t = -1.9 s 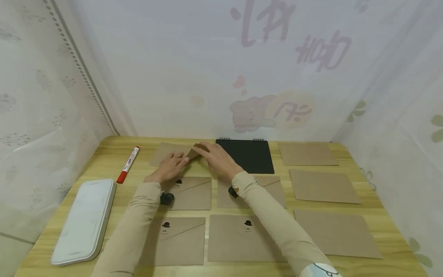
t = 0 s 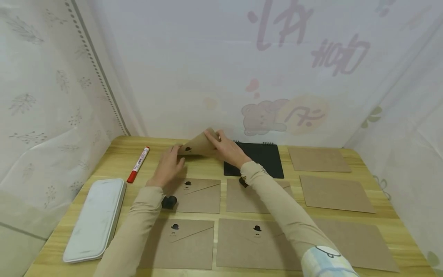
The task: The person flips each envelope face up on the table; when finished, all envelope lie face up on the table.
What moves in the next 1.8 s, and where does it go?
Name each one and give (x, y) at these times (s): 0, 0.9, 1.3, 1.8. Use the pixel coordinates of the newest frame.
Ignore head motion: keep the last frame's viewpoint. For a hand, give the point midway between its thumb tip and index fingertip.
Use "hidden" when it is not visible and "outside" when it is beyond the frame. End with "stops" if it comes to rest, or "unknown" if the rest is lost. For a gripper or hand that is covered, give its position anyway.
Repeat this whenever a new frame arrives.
brown paper envelope: (197, 146) (195, 153) (193, 159) (191, 161)
left hand: (177, 152) (179, 156) (177, 162) (177, 161)
right hand: (204, 142) (209, 149) (206, 160) (206, 161)

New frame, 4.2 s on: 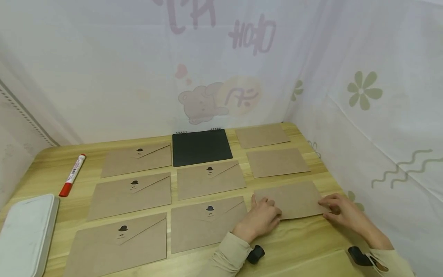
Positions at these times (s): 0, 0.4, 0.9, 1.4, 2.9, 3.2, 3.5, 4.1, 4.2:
brown paper envelope: (289, 201) (290, 194) (292, 193) (291, 189) (292, 195) (291, 198) (291, 202) (290, 206) (290, 206)
left hand: (277, 219) (274, 208) (268, 199) (265, 195) (266, 194) (268, 200) (270, 205) (268, 211) (269, 211)
right hand: (318, 210) (324, 203) (326, 188) (321, 183) (319, 191) (317, 192) (315, 192) (313, 197) (312, 197)

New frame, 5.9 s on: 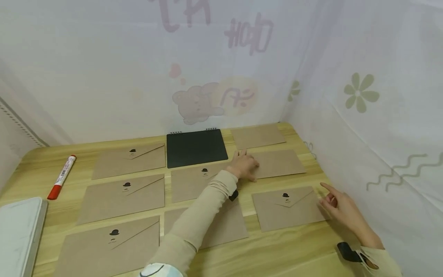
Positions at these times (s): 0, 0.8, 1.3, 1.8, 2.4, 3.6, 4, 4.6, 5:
brown paper envelope: (275, 163) (275, 161) (275, 160) (275, 157) (275, 153) (275, 158) (274, 163) (271, 167) (270, 168)
left hand: (255, 174) (253, 166) (252, 158) (250, 154) (248, 148) (248, 156) (252, 163) (250, 170) (250, 171)
right hand: (318, 194) (301, 179) (300, 167) (298, 162) (294, 154) (295, 156) (295, 159) (288, 161) (287, 162)

